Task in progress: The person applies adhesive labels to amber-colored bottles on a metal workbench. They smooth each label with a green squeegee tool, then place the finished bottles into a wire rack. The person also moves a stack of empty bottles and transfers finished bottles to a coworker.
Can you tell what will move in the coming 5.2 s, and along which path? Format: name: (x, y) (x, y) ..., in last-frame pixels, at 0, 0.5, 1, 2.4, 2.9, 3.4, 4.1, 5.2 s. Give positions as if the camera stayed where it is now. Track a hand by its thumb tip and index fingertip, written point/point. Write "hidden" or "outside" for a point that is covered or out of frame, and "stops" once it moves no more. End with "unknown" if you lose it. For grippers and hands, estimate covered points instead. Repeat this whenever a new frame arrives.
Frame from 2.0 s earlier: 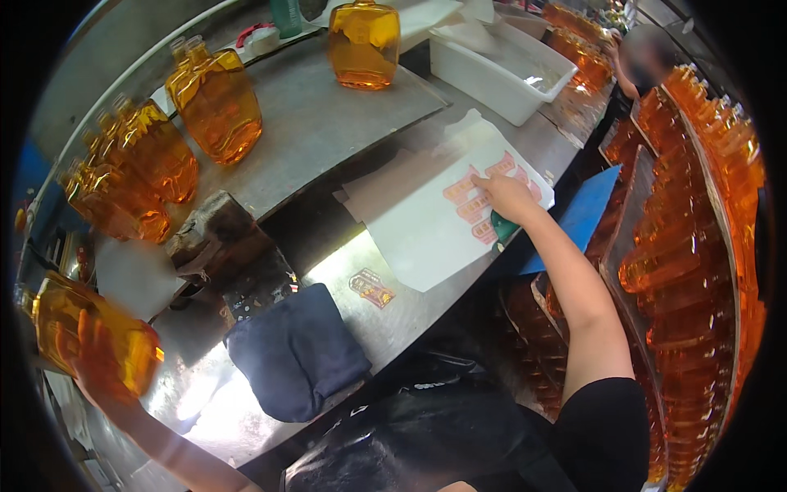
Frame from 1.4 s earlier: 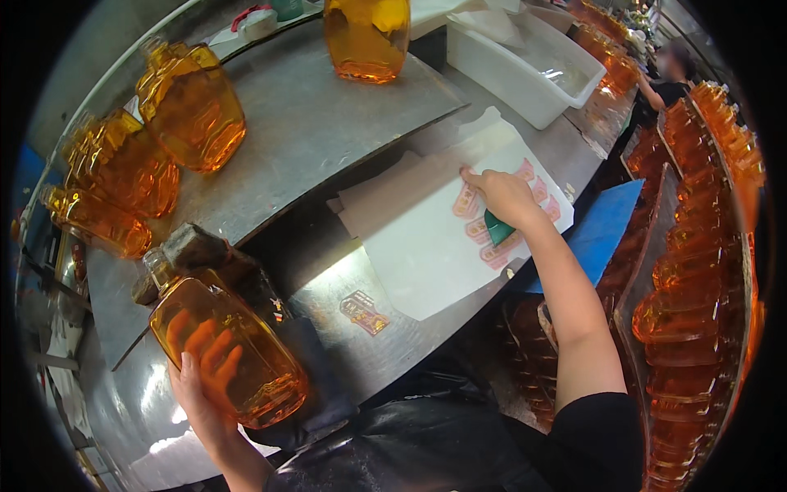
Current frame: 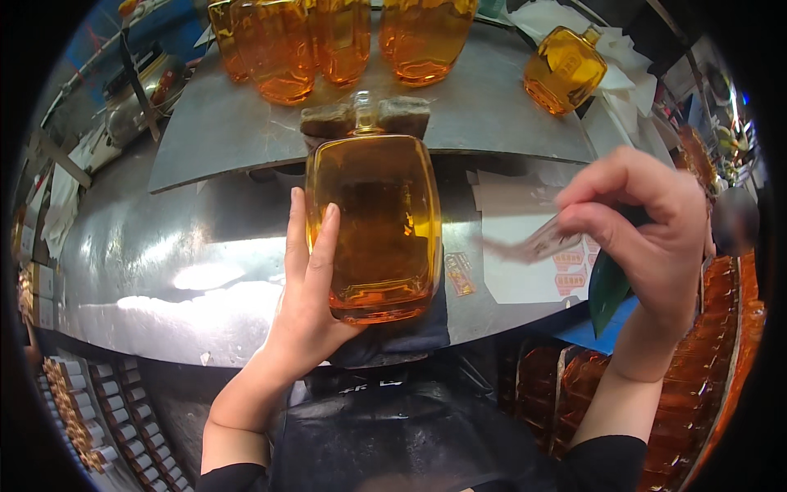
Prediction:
green squeegee: (610, 280) (452, 198) (471, 281) (470, 289) (448, 194) (405, 337) (451, 266) (343, 324)
amber glass bottle: (374, 228) (371, 225) (369, 219) (374, 225) (368, 221) (349, 218) (371, 220) (374, 211)
decal label with gold characters: (529, 244) (384, 214) (384, 213) (386, 218) (382, 215) (369, 216) (378, 208) (360, 192)
left hand: (377, 307)/(335, 203) (374, 267)/(366, 193) (376, 267)/(350, 156) (382, 271)/(348, 159) (392, 273)/(325, 147) (330, 272)/(275, 163) (362, 252)/(347, 158) (257, 239)/(256, 188)
right hand: (564, 208)/(571, 205) (401, 152)/(402, 115) (408, 270)/(390, 166) (412, 282)/(397, 175) (451, 212)/(445, 152) (454, 292)/(428, 288) (401, 260)/(377, 164) (357, 343)/(349, 345)

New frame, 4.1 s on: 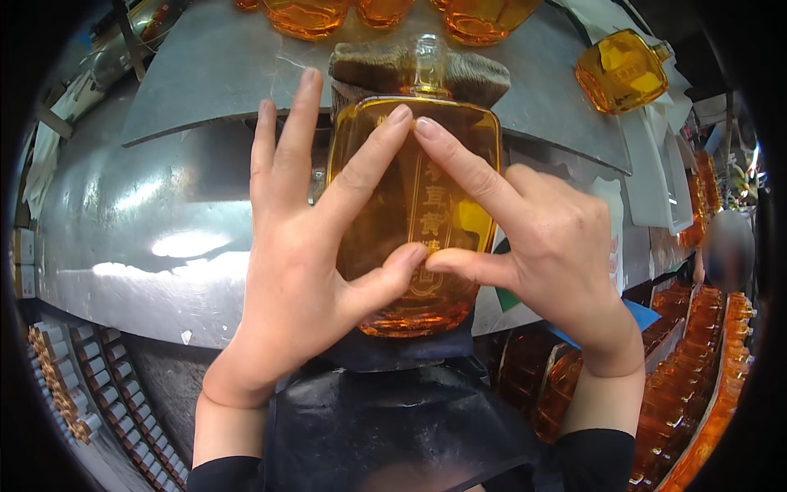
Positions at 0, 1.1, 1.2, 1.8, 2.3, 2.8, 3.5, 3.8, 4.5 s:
green squeegee: (505, 285) (363, 341) (392, 350) (596, 383) (687, 139) (638, 206) (661, 388) (575, 311) (571, 299)
amber glass bottle: (414, 213) (422, 203) (422, 203) (507, 316) (646, 109) (639, 111) stops
amber glass bottle: (305, 16) (305, 16) (305, 16) (305, 16) (305, 16) outside (299, 194) (334, 225) (370, 229)
decal label with gold characters: (432, 203) (504, 248) (504, 248) (650, 130) (663, 116) (661, 119) (659, 122) stops
left hand: (389, 244)/(389, 120) (251, 227)/(252, 147) (244, 212)/(264, 132) (469, 401)/(496, 180) outside outside (177, 206)/(198, 80) (301, 189)/(307, 161) (313, 182)/(329, 144)
right hand: (438, 262)/(430, 135) (378, 362)/(370, 368) (379, 296)/(362, 283) (545, 330)/(581, 250) (682, 77)/(686, 90) (665, 142)/(661, 136) (699, 314)/(699, 286) (591, 276)/(592, 263) (587, 261)/(585, 249)

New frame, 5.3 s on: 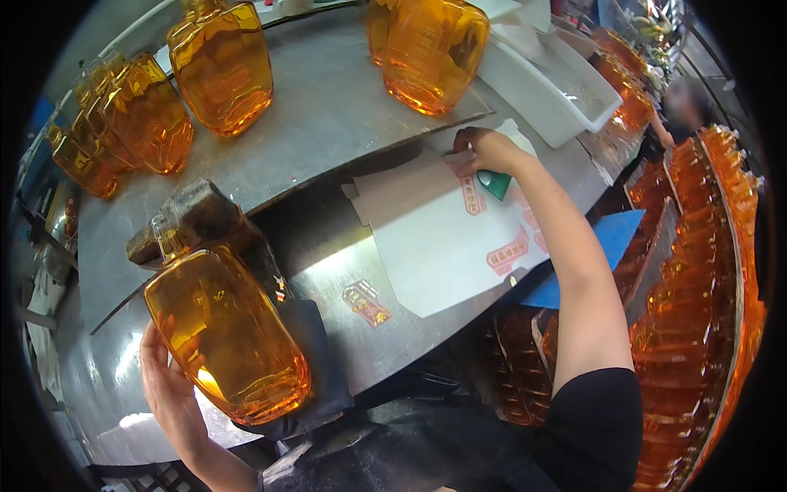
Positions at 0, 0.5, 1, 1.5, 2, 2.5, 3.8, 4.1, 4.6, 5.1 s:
green squeegee: (494, 182) (478, 214) (284, 333) (305, 387) (312, 382) (310, 377) (242, 417) (305, 421) (280, 375) (251, 307)
amber glass bottle: (229, 336) (239, 329) (242, 327) (240, 329) (238, 325) (253, 323) (232, 328) (222, 334) (218, 339) (236, 357)
decal label with gold characters: (471, 191) (421, 183) (202, 363) (202, 339) (209, 339) (220, 333) (216, 335) (216, 335) (216, 335) hidden
left hand: (143, 352)/(152, 319) (294, 397)/(187, 334) (264, 380)/(199, 321) (242, 360)/(171, 280) (256, 376)/(184, 287) unknown
right hand: (460, 171)/(460, 150) (452, 160)/(457, 154) (209, 293)/(213, 274) (271, 366)/(205, 282) (273, 372)/(214, 283) (276, 367)/(221, 276) (254, 393)/(225, 383) (324, 417)/(307, 427) (219, 332)/(217, 334) (196, 308)/(198, 205)

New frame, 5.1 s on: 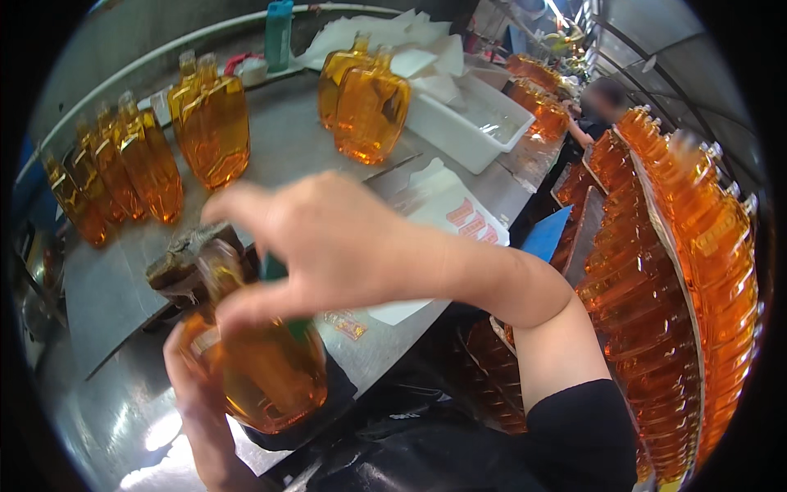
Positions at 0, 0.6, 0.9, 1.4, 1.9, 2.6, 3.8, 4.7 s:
green squeegee: (283, 295) (337, 57) (320, 69) (425, 307) (478, 282) (496, 99) hidden (630, 398)
amber glass bottle: (371, 114) (371, 114) (371, 114) (371, 114) (371, 114) (436, 99) (711, 215) hidden
amber glass bottle: (256, 363) (301, 86) (304, 96) stops
amber glass bottle: (215, 133) (215, 133) (215, 133) (199, 136) (168, 368) (243, 341) (251, 332) (251, 290)
left hand: (169, 373)/(189, 314) (164, 388)/(163, 350) (149, 214)/(139, 160) (182, 121)/(175, 94) (85, 351)/(94, 313) (190, 309)/(205, 297) (196, 310)/(213, 288) (160, 308)/(176, 284)
right hand: (239, 301)/(237, 225) (303, 25)/(324, 19) (290, 46)/(313, 40) (400, 251)/(400, 255) (468, 228)/(459, 231) (454, 36)/(468, 34) unknown

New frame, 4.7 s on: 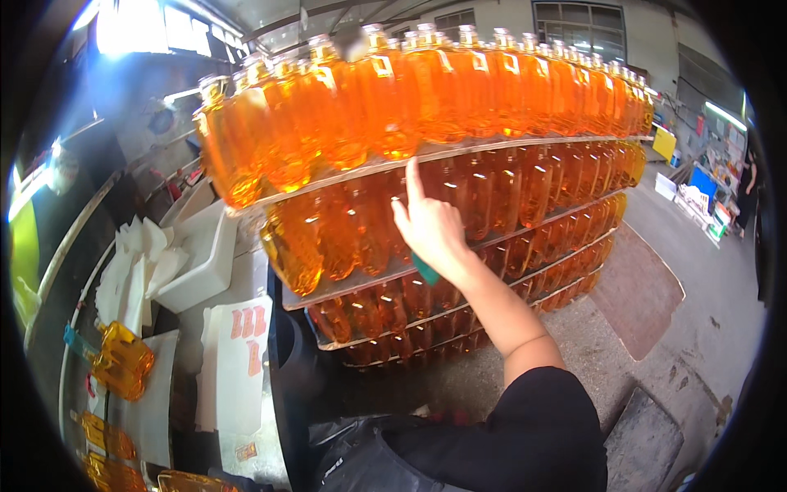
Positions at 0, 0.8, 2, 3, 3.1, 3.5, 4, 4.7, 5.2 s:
green squeegee: (424, 267) (513, 213) (603, 158) (254, 336) (250, 319) (271, 301) (272, 289) (188, 383) (174, 467)
amber glass bottle: (197, 483) hidden hidden outside outside outside stops
decal label with gold characters: (236, 323) (236, 323) (236, 323) (236, 323) (236, 323) (262, 318) (265, 305) (173, 405) outside
right hand: (398, 205)/(422, 156) (513, 160)/(538, 138) (625, 143)/(639, 146) (230, 308)/(227, 327) (221, 311)/(231, 320) (256, 316)/(257, 296) (260, 298)/(261, 291) (164, 386)/(163, 383) (165, 480)/(152, 478)

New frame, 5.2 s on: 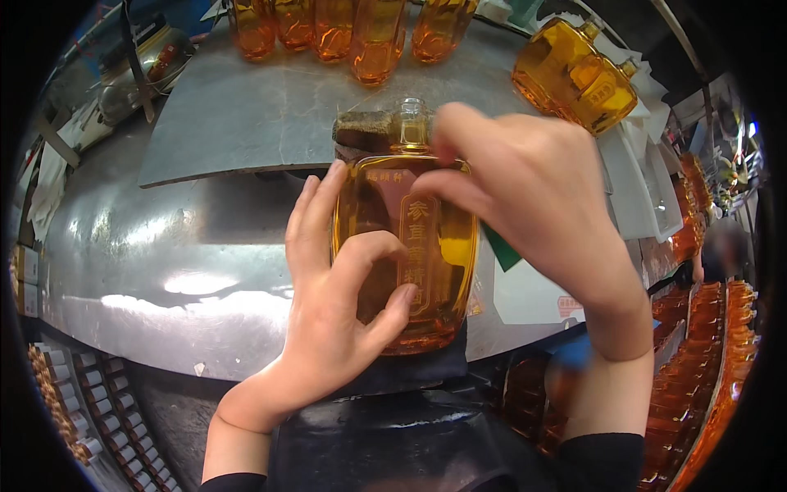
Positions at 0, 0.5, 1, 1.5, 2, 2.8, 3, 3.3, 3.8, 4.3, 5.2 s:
green squeegee: (502, 247) (501, 327) (504, 331) (533, 328) (503, 329) (494, 325) (496, 325) (518, 316) (557, 202) (421, 91) (379, 138)
left hand: (395, 288)/(394, 242) (406, 287)/(400, 174) (387, 282)/(386, 172) (353, 251)/(315, 147) (406, 287)/(389, 178) (402, 288)/(395, 176) (402, 290)/(392, 177) (391, 285)/(365, 169) (424, 304)/(393, 174) (429, 315)/(355, 154) (323, 284)/(296, 197)
right hand: (448, 184)/(450, 152) (441, 294)/(426, 190) (426, 290)/(430, 185) (472, 265)/(486, 159) (438, 290)/(433, 186) (442, 292)/(416, 191) (444, 293)/(419, 195) (460, 284)/(459, 163) (572, 175)/(546, 149) (441, 137)/(425, 90) (386, 110)/(377, 71)

